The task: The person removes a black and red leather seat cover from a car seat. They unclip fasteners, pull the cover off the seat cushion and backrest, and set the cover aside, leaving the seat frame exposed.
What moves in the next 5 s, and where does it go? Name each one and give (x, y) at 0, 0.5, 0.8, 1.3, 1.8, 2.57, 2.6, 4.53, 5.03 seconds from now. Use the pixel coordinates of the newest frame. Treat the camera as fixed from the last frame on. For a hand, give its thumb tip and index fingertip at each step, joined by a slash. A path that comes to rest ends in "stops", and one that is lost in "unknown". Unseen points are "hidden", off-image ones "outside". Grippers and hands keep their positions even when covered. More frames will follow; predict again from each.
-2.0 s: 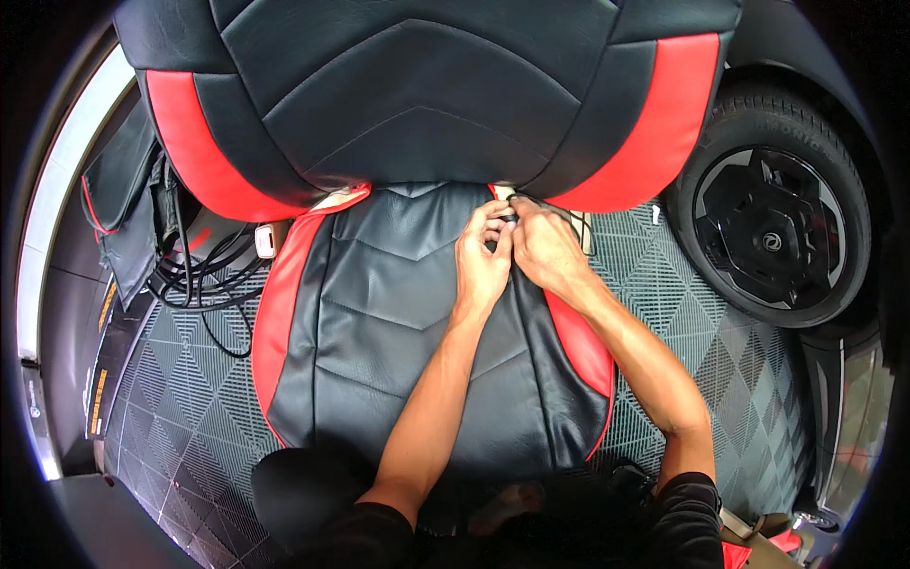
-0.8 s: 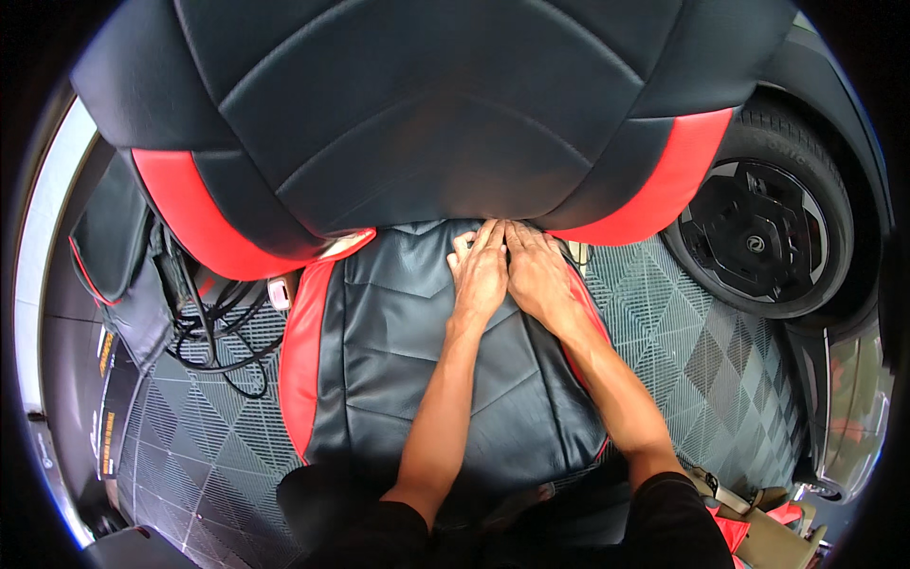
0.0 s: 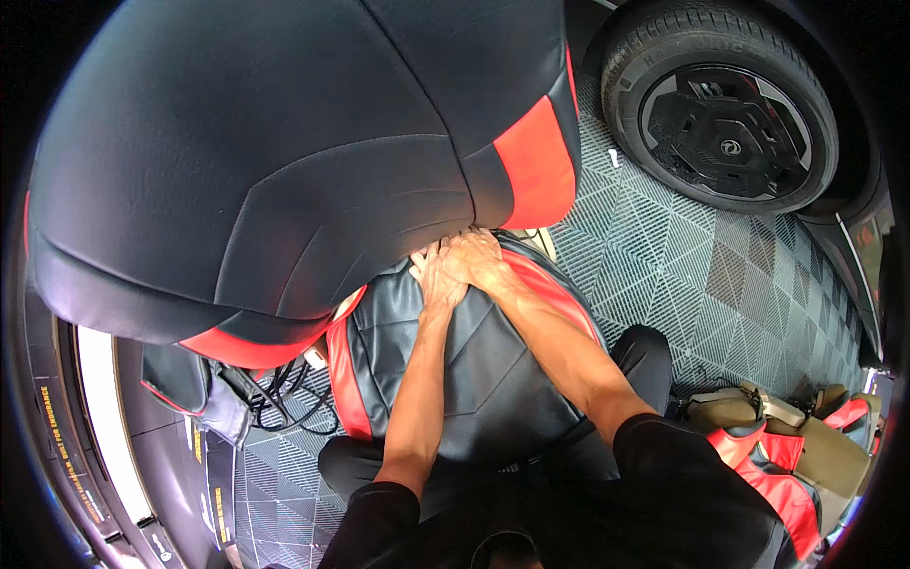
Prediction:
left hand: (470, 257)/(456, 239) (452, 239)/(440, 236) (449, 232)/(440, 235) (437, 241)/(442, 243) (430, 240)/(439, 246) (422, 251)/(427, 253) (422, 252)/(426, 253) unknown
right hand: (442, 254)/(451, 242) (466, 266)/(461, 237) (465, 265)/(458, 234) (451, 264)/(454, 242) (442, 257)/(442, 248) (432, 270)/(431, 256) (433, 270)/(431, 259) (417, 226)/(420, 212) (450, 274)/(458, 236)

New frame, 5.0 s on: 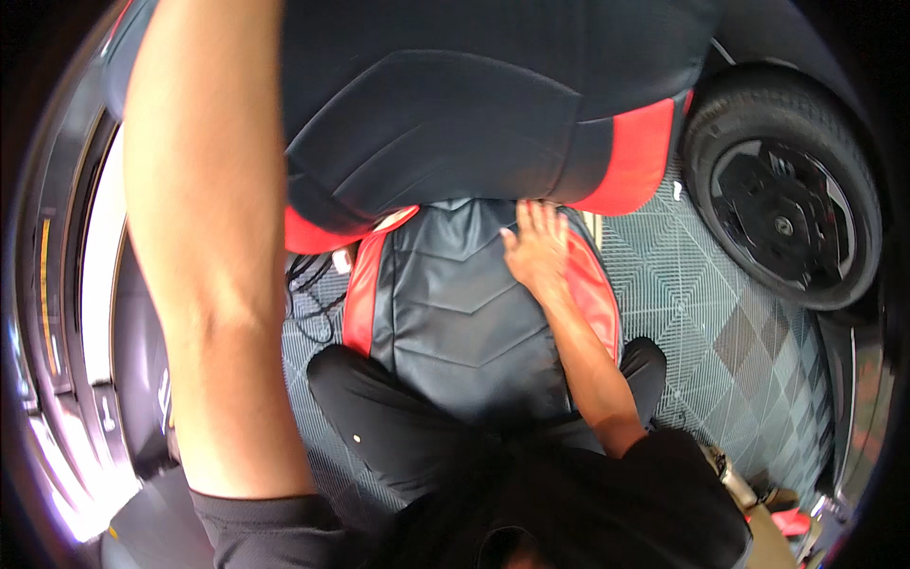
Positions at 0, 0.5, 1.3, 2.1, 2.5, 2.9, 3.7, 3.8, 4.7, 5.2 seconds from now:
car seat with black and red leather cover: (455, 185) (455, 185) (471, 180) (463, 169) (467, 152) (447, 161) (458, 294) (470, 342) outside outside
right hand: (502, 229)/(522, 198) (516, 221)/(534, 184) (510, 382)/(516, 391) (493, 371)/(511, 387) (499, 370)/(499, 374) (494, 373)/(488, 377) (540, 398)/(526, 401) (557, 400)/(539, 402) (738, 440)/(682, 437) (654, 224)/(610, 276)

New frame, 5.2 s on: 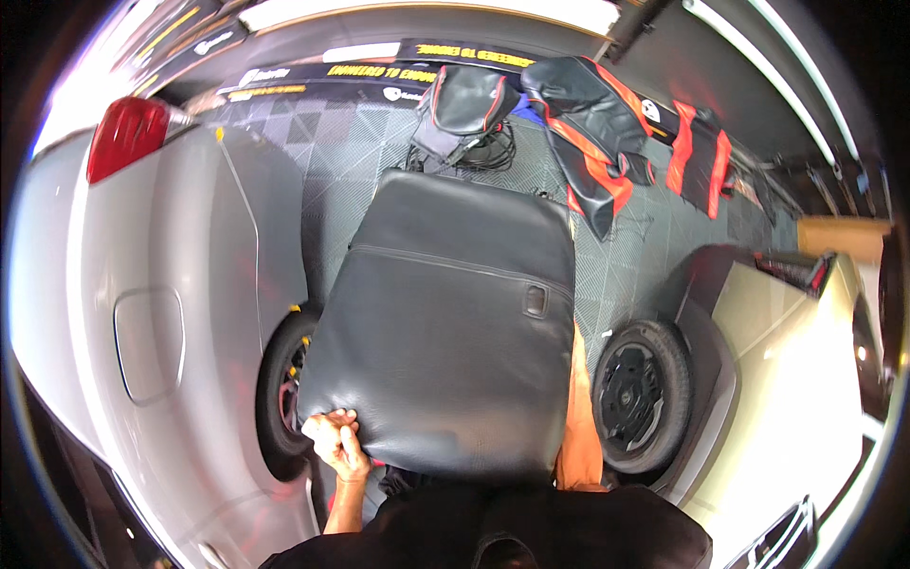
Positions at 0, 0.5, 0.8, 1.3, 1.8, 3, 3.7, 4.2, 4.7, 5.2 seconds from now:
car seat with black and red leather cover: (448, 320) (456, 349) (448, 355) (448, 372) (455, 374) (444, 402) (452, 380) stops
coiled black cable: (481, 154) (481, 154) (481, 154) (481, 154) (481, 154) (481, 154) (434, 221) (440, 208) (460, 183) (460, 183)
left hand: (345, 426)/(353, 430) (367, 478)/(355, 477) (378, 506)/(384, 484) (396, 519)/(402, 503) (404, 508)/(413, 494) (482, 373)/(447, 404) (488, 378)/(452, 411) (487, 377)/(452, 411) (476, 381)/(449, 411) (475, 397)/(458, 407)
right hand: (571, 317)/(550, 315) (577, 335)/(549, 337) (563, 352)/(533, 358) (536, 401)/(522, 402) (524, 421)/(517, 420) (520, 277)/(507, 269) (388, 277)/(387, 274) (483, 238)/(480, 236) (581, 153)/(576, 149) (495, 265)/(492, 267)

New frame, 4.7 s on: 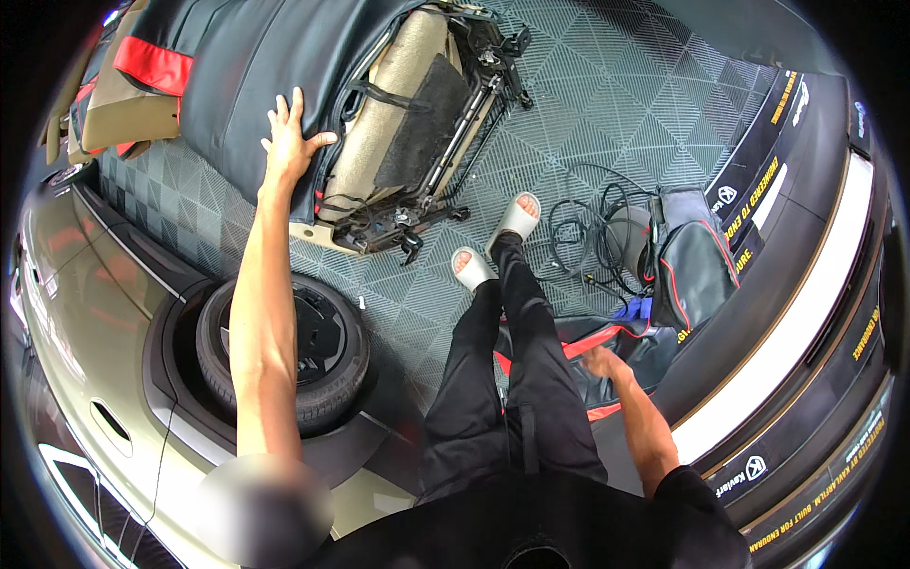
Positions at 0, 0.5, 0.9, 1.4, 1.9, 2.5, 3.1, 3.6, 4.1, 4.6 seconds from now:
left hand: (334, 137)/(297, 89) (308, 132)/(298, 104) (291, 130)/(283, 107) (264, 130)/(245, 124) (263, 123)/(248, 112) (292, 112)/(278, 99) (306, 117)/(299, 105) (292, 121)/(288, 115) (276, 104)/(273, 96) (303, 102)/(296, 88)
right hand: (579, 360)/(582, 353) (489, 201)/(486, 195) (470, 157)/(478, 143) (475, 144)/(476, 148) (579, 129)/(571, 149) (559, 113)/(559, 141) (565, 120)/(564, 145) (574, 118)/(571, 141) (549, 112)/(548, 134) (536, 104)/(537, 125)

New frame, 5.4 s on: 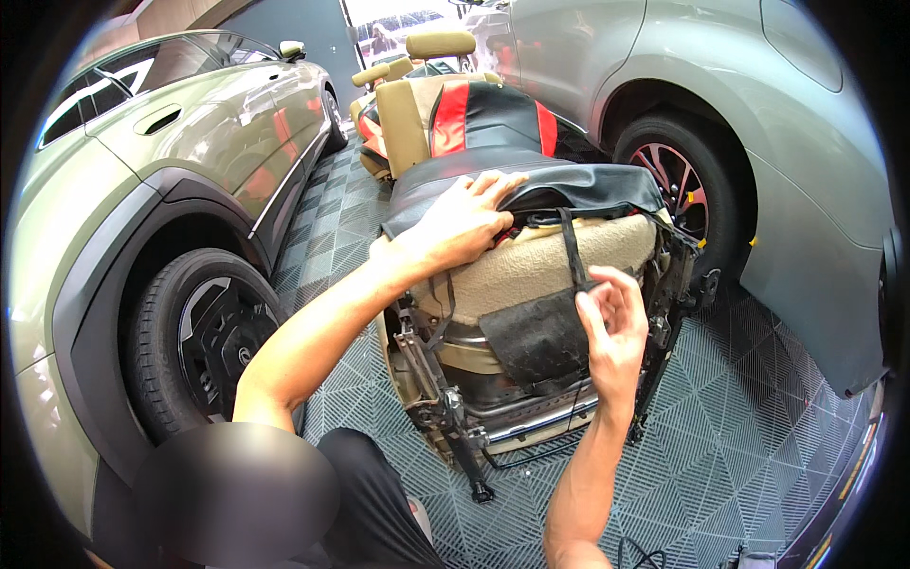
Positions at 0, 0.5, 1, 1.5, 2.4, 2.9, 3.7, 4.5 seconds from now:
thin black tie strap: (442, 296) (442, 296) (442, 296) (442, 296) (442, 296) (442, 296) (442, 296) (407, 235)
left hand: (495, 241)/(505, 223) (488, 251)/(518, 225) (509, 248)/(523, 228) (478, 256)/(506, 236) (470, 253)/(470, 239) (461, 248)/(460, 245) (422, 260)/(430, 224) (415, 224)/(423, 233)
right hand: (579, 296)/(595, 267) (532, 233)/(546, 223) (543, 226)/(547, 227) (524, 242)/(523, 237) (508, 248)/(517, 228) (463, 257)/(477, 248) (461, 272)/(463, 267) (459, 255)/(458, 256)

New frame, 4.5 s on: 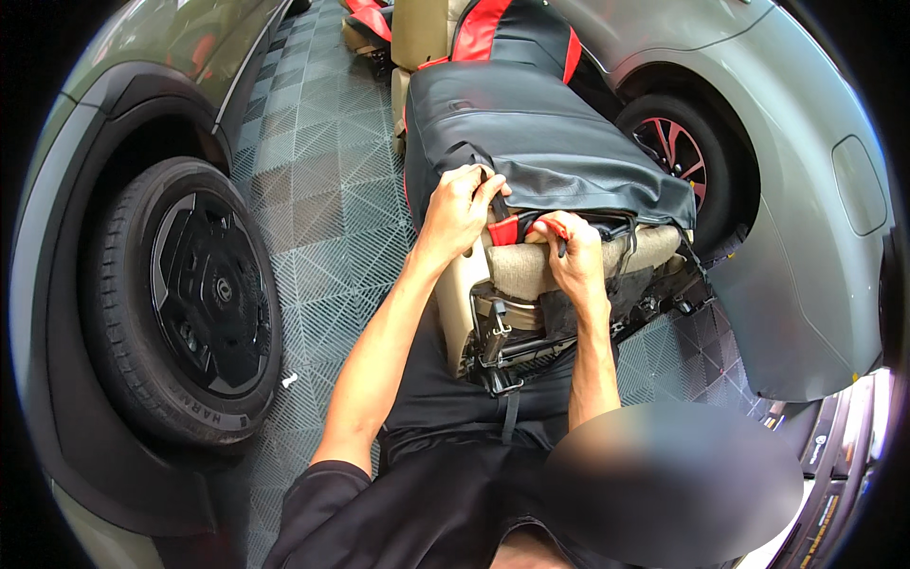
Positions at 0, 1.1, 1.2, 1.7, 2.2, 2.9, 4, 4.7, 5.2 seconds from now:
thin black tie strap: (491, 192) (476, 230) (468, 247) (505, 269) (505, 269) (485, 220) hidden hidden (351, 132)
left hand: (500, 181)/(501, 188) (522, 212)/(522, 198) (525, 229)/(528, 208) (509, 235)/(536, 234) (492, 237)/(515, 232) (479, 229)/(464, 208) unknown
right hand: (539, 225)/(538, 226) (545, 214)/(542, 220) (549, 216)/(546, 221) (560, 204)/(556, 205) (567, 203)/(561, 202) (554, 204)/(551, 209) stops

